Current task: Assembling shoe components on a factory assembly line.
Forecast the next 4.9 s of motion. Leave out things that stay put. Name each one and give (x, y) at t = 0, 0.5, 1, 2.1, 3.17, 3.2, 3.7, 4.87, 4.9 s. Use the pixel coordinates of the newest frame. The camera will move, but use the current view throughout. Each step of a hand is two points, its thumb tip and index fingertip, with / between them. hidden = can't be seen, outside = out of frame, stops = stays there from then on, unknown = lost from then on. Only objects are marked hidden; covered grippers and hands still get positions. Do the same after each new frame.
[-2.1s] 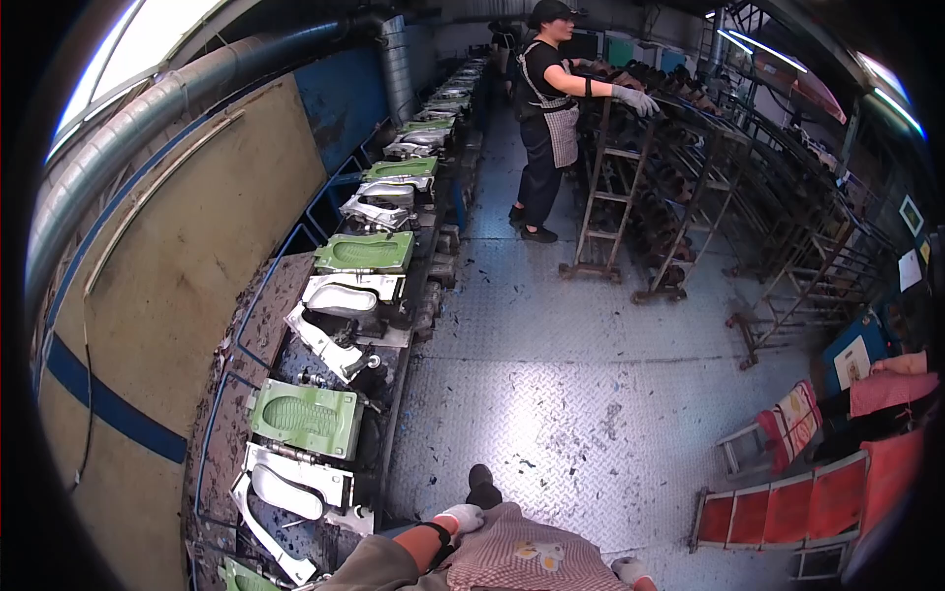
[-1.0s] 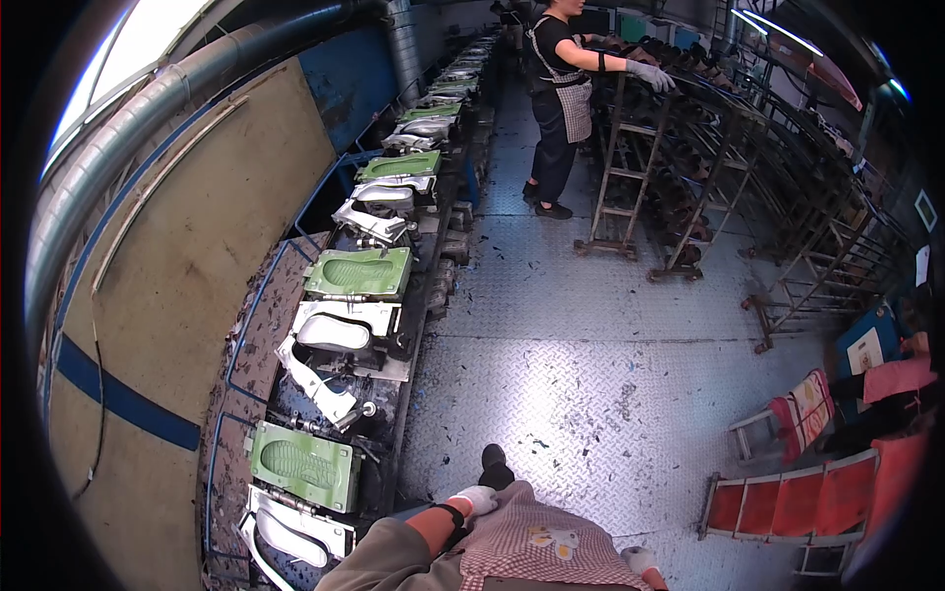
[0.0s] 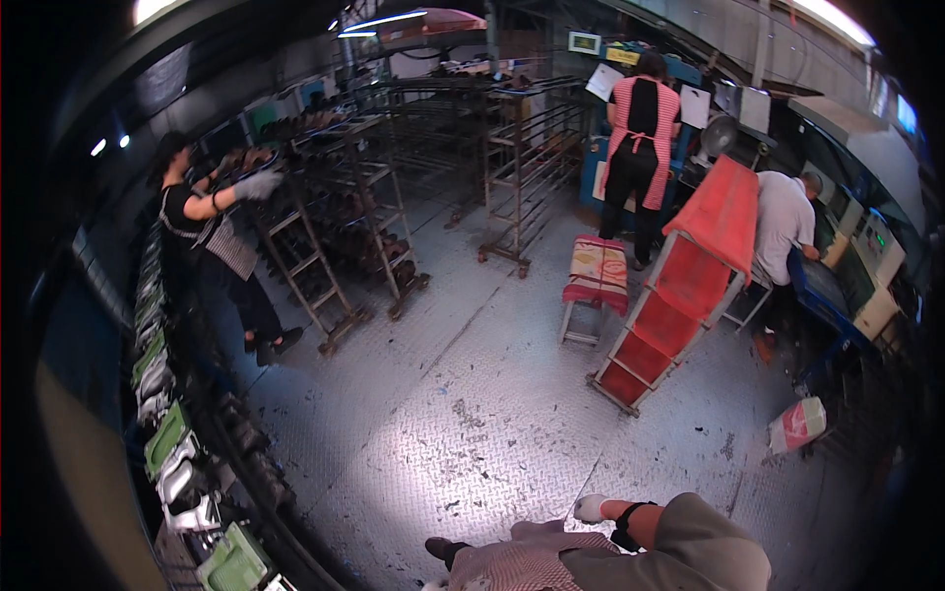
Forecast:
left hand: (457, 584)/(452, 582) (448, 583)/(443, 578) (447, 583)/(443, 578) (450, 583)/(447, 580) (446, 579)/(444, 582) (445, 579)/(443, 582) (429, 572)/(428, 575) (370, 545)/(373, 552) (368, 542)/(372, 548)
right hand: (575, 518)/(582, 521) (576, 520)/(584, 523) (575, 517)/(582, 520) (571, 519)/(577, 521) (570, 511)/(577, 515) (569, 511)/(576, 515) (559, 502)/(566, 505) (499, 470)/(507, 473) (501, 469)/(508, 471)

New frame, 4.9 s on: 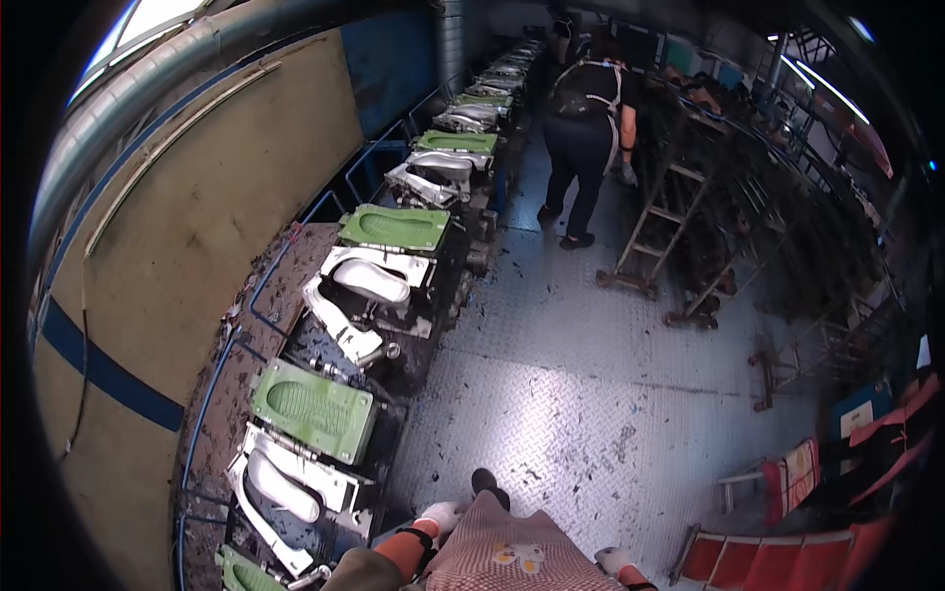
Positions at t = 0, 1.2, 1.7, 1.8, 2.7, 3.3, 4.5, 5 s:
left hand: (469, 514)/(463, 510) (460, 426)/(456, 429) (467, 397)/(468, 402) (463, 392)/(465, 398) (481, 340)/(472, 347) (485, 320)/(480, 326) unknown
right hand: (594, 556)/(594, 558) (590, 369)/(595, 377) (590, 336)/(596, 344) (591, 343)/(596, 349) (596, 311)/(600, 319) (593, 290)/(597, 300) (593, 259)/(595, 269) (596, 262)/(599, 271)

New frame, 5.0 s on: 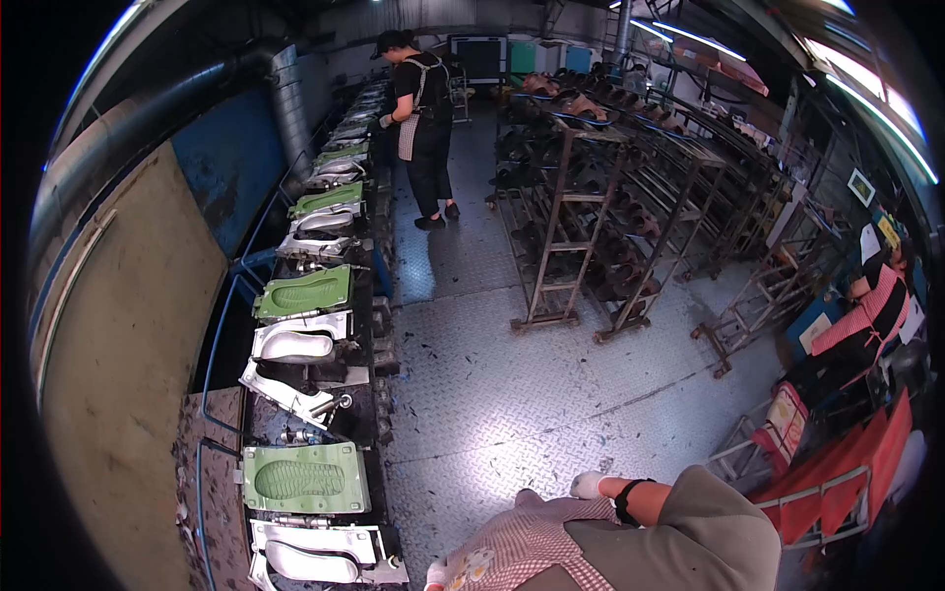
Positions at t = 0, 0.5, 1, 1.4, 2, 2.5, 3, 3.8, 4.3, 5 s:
right hand: (571, 497)/(574, 493) (566, 478)/(568, 476) (567, 468)/(569, 466) (564, 455)/(568, 455) (561, 443)/(564, 445) (563, 414)/(568, 419) (563, 373)/(570, 382) (519, 297)/(523, 306) (514, 269)/(518, 272) (511, 238)/(515, 245)

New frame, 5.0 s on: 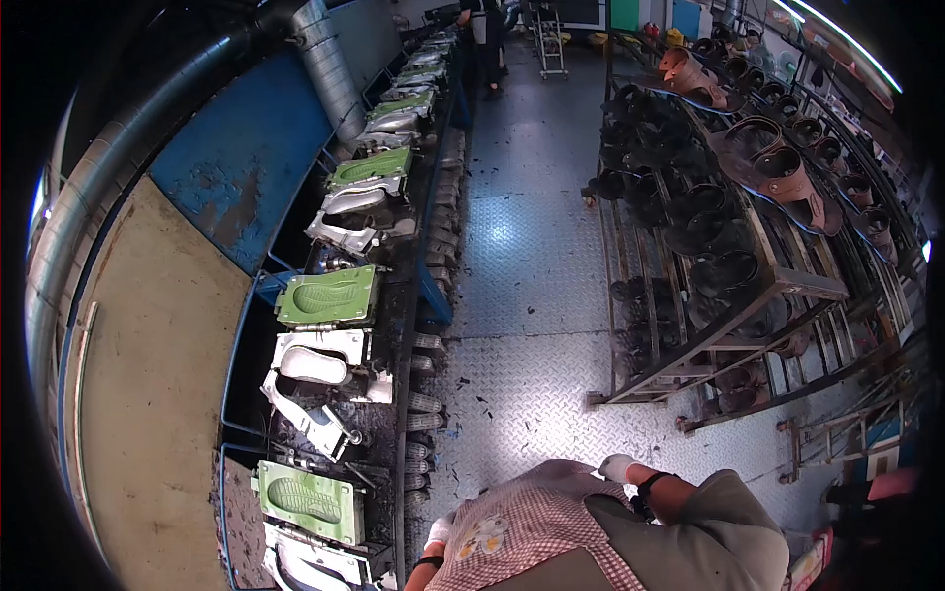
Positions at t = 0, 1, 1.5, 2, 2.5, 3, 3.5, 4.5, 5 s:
left hand: (463, 515)/(461, 514) (472, 496)/(475, 494) (492, 458)/(482, 463) (493, 436)/(485, 443) (496, 410)/(487, 419) (496, 388)/(488, 397) (496, 365)/(489, 375) (488, 302)/(483, 314) (479, 264)/(477, 275)
right hand: (598, 474)/(602, 474) (609, 430)/(614, 434) (610, 402)/(619, 410) (605, 371)/(613, 379) (601, 350)/(608, 359) (595, 329)/(601, 337) (590, 312)/(597, 319) (578, 273)/(583, 281) (575, 265)/(581, 271)

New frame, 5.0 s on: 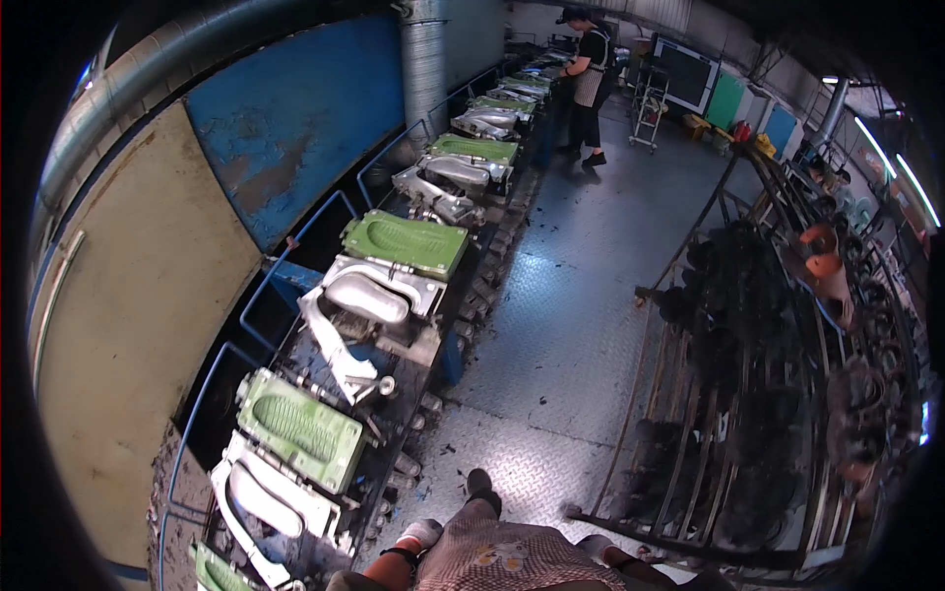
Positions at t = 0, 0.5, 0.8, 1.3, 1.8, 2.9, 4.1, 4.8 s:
left hand: (444, 531)/(440, 531) (477, 422)/(474, 425) (491, 388)/(485, 391) (534, 288)/(527, 297) (539, 244)/(533, 254) (548, 149)/(545, 153) (570, 88)/(560, 85) (562, 91)/(550, 98)
right hand: (571, 550)/(575, 554) (578, 416)/(576, 423) (605, 372)/(607, 382) (622, 293)/(621, 300) (622, 240)/(623, 246) (630, 200)/(631, 204) (533, 79)/(533, 79) (530, 60)/(528, 61)

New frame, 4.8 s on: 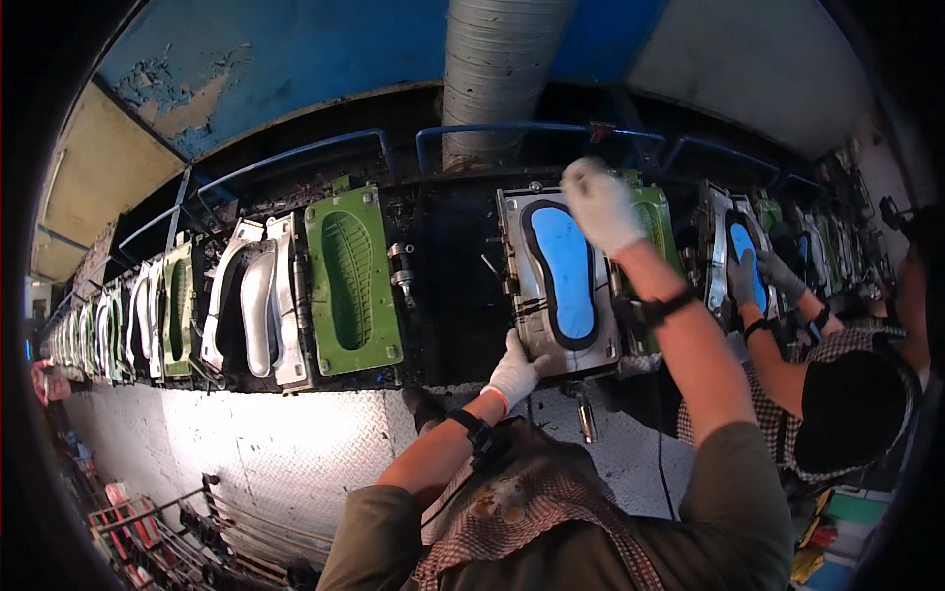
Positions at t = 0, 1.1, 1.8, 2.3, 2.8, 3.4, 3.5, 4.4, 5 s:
blue insole with black rim: (564, 273) (567, 267) (586, 293) (565, 274) (561, 275) (572, 259) (568, 254) (568, 274) (581, 278)
hinged silver mold frame: (524, 284) (540, 272) stops
left hand: (550, 359)/(514, 329) (580, 341)/(576, 324) (592, 353)/(599, 336) (587, 335)/(612, 311) (585, 343)/(609, 305) (582, 317)/(584, 302) (576, 308)/(573, 296) (581, 361)/(585, 334) (590, 354)/(603, 338)
right hand: (573, 176)/(572, 172) (584, 303)/(590, 305) (551, 230)/(558, 209) (606, 425)/(605, 414) (589, 427)/(592, 418) (590, 315)/(594, 296) (593, 294)/(594, 299) (591, 309)/(592, 305) (548, 234)/(556, 212)

